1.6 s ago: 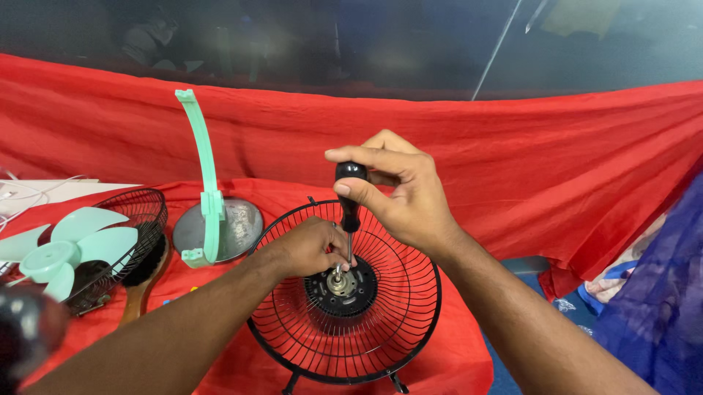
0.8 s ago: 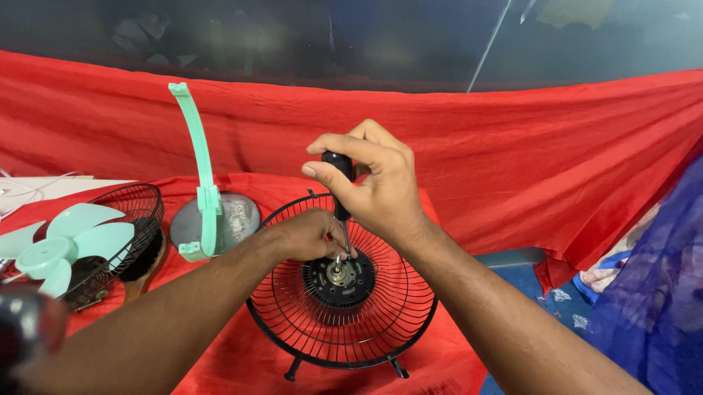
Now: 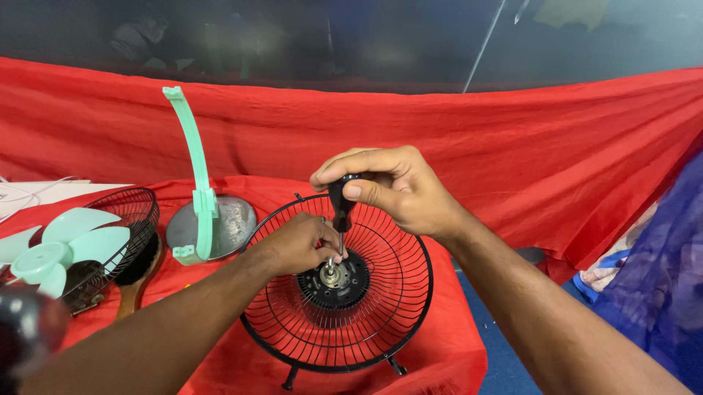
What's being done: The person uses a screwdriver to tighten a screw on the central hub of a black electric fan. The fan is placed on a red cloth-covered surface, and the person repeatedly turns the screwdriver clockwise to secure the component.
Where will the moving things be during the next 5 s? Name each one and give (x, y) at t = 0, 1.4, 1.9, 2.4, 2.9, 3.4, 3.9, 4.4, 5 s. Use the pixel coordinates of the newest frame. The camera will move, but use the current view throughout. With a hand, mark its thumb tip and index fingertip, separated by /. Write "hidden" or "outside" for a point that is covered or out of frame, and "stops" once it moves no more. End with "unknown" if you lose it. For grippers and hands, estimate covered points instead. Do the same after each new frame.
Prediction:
black-handled screwdriver: (342, 217) (343, 214) (338, 217) (345, 220) (346, 218) (335, 229) (344, 213) (346, 214) (352, 200)
right hand: (346, 190)/(325, 179) (335, 175)/(325, 172) (322, 179)/(314, 168) (350, 179)/(323, 182) (318, 192)/(322, 175) (320, 209)/(306, 195) (327, 180)/(322, 161) (350, 180)/(332, 162) (349, 157)/(349, 131)

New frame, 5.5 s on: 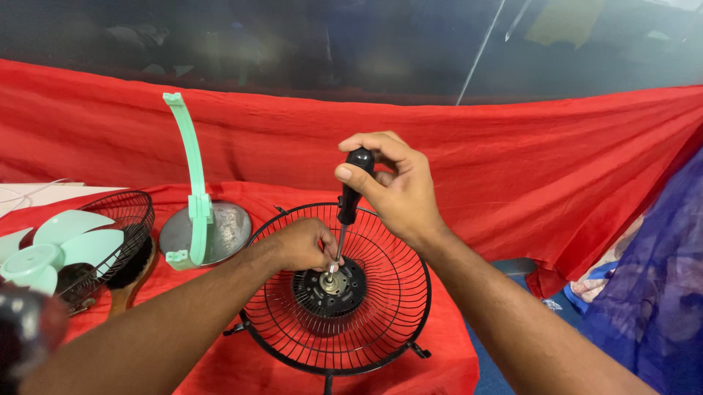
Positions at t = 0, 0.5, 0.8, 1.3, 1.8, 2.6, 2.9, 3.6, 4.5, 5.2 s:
black-handled screwdriver: (348, 207) (341, 208) (342, 212) (344, 207) (334, 214) (339, 212) (330, 219) (350, 205) (375, 264) (352, 208)
left hand: (330, 266)/(323, 266) (333, 269)/(327, 269) (333, 267)/(322, 266) (329, 266)/(331, 267) (333, 268)/(330, 265) (329, 268)/(334, 269) (330, 267)/(334, 267) (333, 264)/(325, 262) (329, 265)/(332, 258) (254, 264)/(264, 222)
right hand: (340, 171)/(344, 148) (332, 176)/(326, 157) (345, 182)/(329, 166) (337, 170)/(339, 142) (326, 189)/(317, 159) (319, 164)/(326, 151) (313, 188)/(308, 171) (353, 178)/(356, 129) (364, 276)/(363, 242) (343, 223)/(326, 205)

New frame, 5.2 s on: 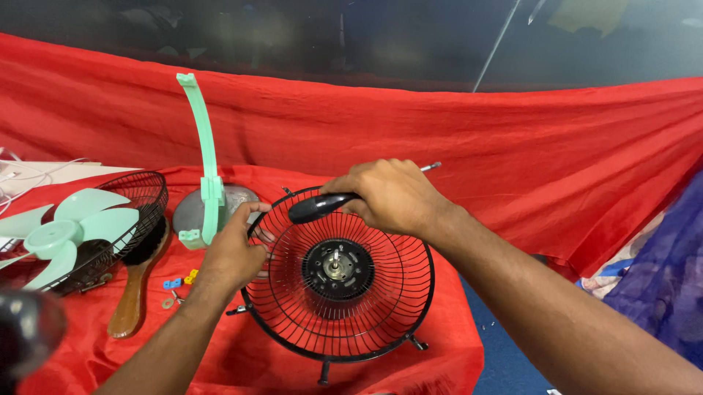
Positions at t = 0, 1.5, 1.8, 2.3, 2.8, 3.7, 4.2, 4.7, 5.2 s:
black-handled screwdriver: (357, 195) (378, 207) (377, 211) (386, 207) (385, 197) (367, 194) (367, 200) (364, 198) (375, 196)
left hand: (259, 251)/(269, 209) (273, 234)/(292, 201) (265, 234)/(287, 202) (275, 218)/(288, 197) (290, 230)/(285, 195) (342, 258)/(347, 254) (339, 261)/(346, 255) stops
right hand: (347, 211)/(330, 192) (378, 209)/(359, 214) (375, 210)/(345, 207) (385, 212)/(367, 218) (389, 205)/(364, 201) (360, 195)/(363, 182) (354, 205)/(378, 160) (358, 166)/(388, 133) (376, 169)/(403, 140)

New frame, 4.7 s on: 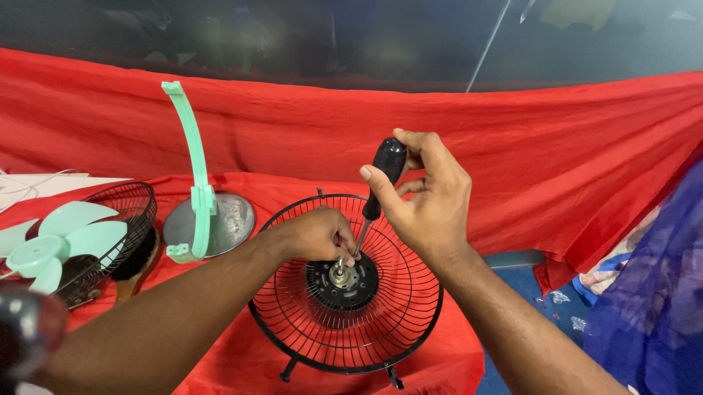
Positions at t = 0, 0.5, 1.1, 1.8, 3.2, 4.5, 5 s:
right hand: (368, 168)/(398, 134) (385, 172)/(412, 141) (398, 179)/(397, 134) (379, 178)/(385, 142) (392, 129)/(380, 144) (412, 118)/(392, 137) (422, 119)/(389, 142)

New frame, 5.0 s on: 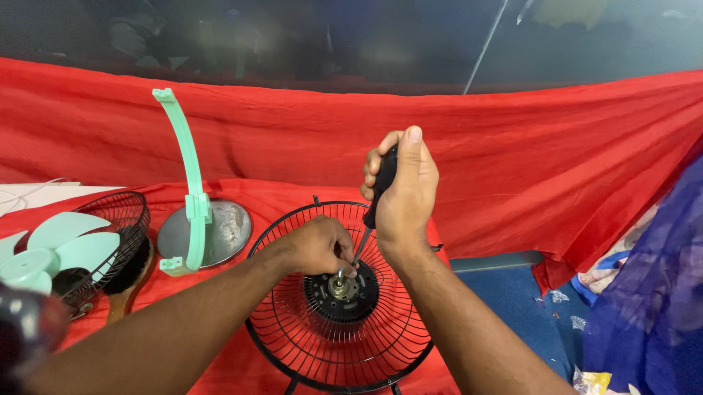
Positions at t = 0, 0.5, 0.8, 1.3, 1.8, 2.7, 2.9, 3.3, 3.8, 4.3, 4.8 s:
black-handled screwdriver: (373, 208) (372, 214) (379, 210) (391, 211) (381, 214) (368, 216) (367, 220) (367, 222) (367, 211) stops
right hand: (419, 130)/(386, 153) (395, 137)/(386, 164) (407, 132)/(388, 154) (442, 131)/(416, 155) (421, 126)/(405, 160) (408, 144)/(374, 162) (394, 143)/(379, 170) (374, 148)/(371, 173) (395, 131)/(369, 151) (402, 136)/(383, 157) (391, 129)/(373, 145)

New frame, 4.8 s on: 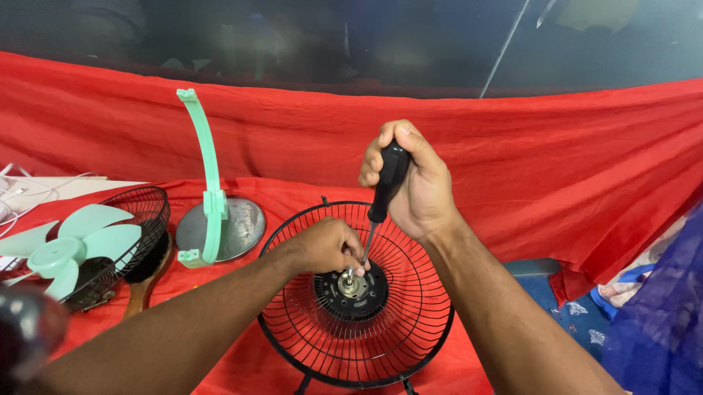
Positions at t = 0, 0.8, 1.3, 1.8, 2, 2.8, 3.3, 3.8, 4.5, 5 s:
left hand: (358, 273)/(358, 267) (358, 272)/(360, 267) (359, 261)/(368, 263) (353, 271)/(362, 266) (355, 270)/(361, 264) (357, 266)/(360, 257) (359, 266)/(365, 246) (354, 268)/(348, 262) (354, 268)/(363, 259) (353, 271)/(363, 262)
right hand: (404, 126)/(385, 142) (417, 132)/(404, 159) (415, 132)/(395, 143) (387, 167)/(392, 150) (394, 181)/(391, 159) (386, 165)/(389, 138) (391, 167)/(386, 151) (428, 139)/(404, 146) (432, 141)/(409, 154) (424, 133)/(414, 141)

